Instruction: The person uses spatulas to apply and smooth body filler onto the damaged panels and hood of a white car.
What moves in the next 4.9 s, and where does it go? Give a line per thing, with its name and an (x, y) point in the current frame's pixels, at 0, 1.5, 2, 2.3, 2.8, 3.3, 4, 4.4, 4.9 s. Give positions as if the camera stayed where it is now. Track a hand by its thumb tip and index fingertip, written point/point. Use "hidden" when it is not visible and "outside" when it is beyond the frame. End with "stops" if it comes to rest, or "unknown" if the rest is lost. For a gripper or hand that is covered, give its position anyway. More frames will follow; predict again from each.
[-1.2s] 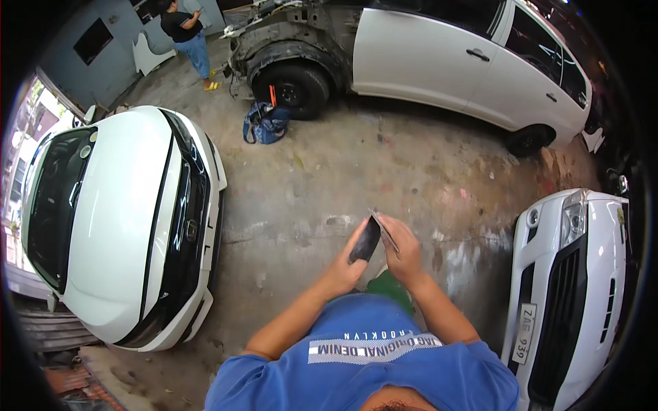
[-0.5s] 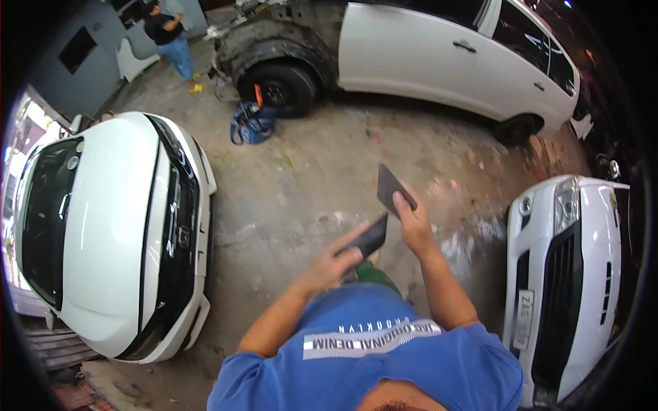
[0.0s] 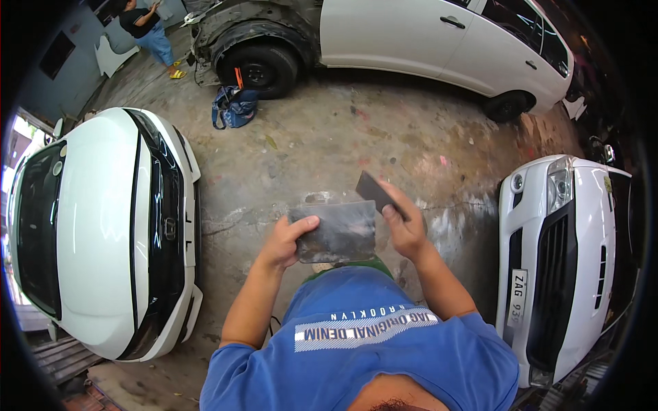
dark stained metal spatula: (334, 232) (325, 233) (345, 211) (346, 189) (359, 233) (383, 211) (401, 177) (412, 190) (392, 193)
plain gray spatula: (378, 195) (376, 205) (373, 198) (371, 226) (392, 247) (405, 229) (398, 210) (360, 228) (373, 214)
left hand: (313, 216)/(321, 208) (300, 218)/(314, 214) (341, 223)/(343, 206) (343, 221)/(342, 203) (343, 248)/(341, 248) (314, 216)/(322, 210) (357, 241)/(355, 210) (355, 236)/(356, 203) (372, 229)/(372, 187)
right hand: (382, 213)/(377, 187) (380, 223)/(376, 198) (374, 179)/(385, 159) (377, 205)/(368, 195) (396, 232)/(389, 229) (414, 212)/(406, 206) (424, 202)/(410, 191) (425, 195)/(418, 182) (390, 219)/(391, 194)

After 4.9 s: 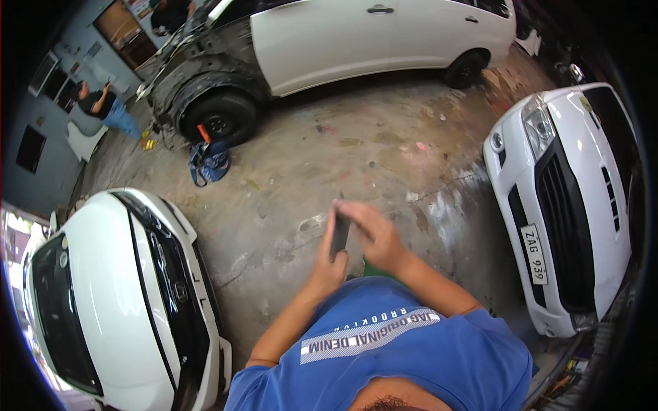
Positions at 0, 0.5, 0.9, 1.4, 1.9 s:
dark stained metal spatula: (342, 213) (413, 142) (461, 122) (471, 92) (469, 67)
plain gray spatula: (338, 235) (394, 169) (428, 132) (455, 103) (441, 59)
left hand: (342, 249)/(329, 211) (395, 181)/(387, 155) (428, 126)/(419, 114) (456, 110)/(459, 93) (440, 62)/(442, 58)
right hand: (350, 237)/(340, 215) (412, 153)/(411, 135) (463, 124)/(457, 112) (466, 99)/(470, 87) (474, 64)/(476, 65)

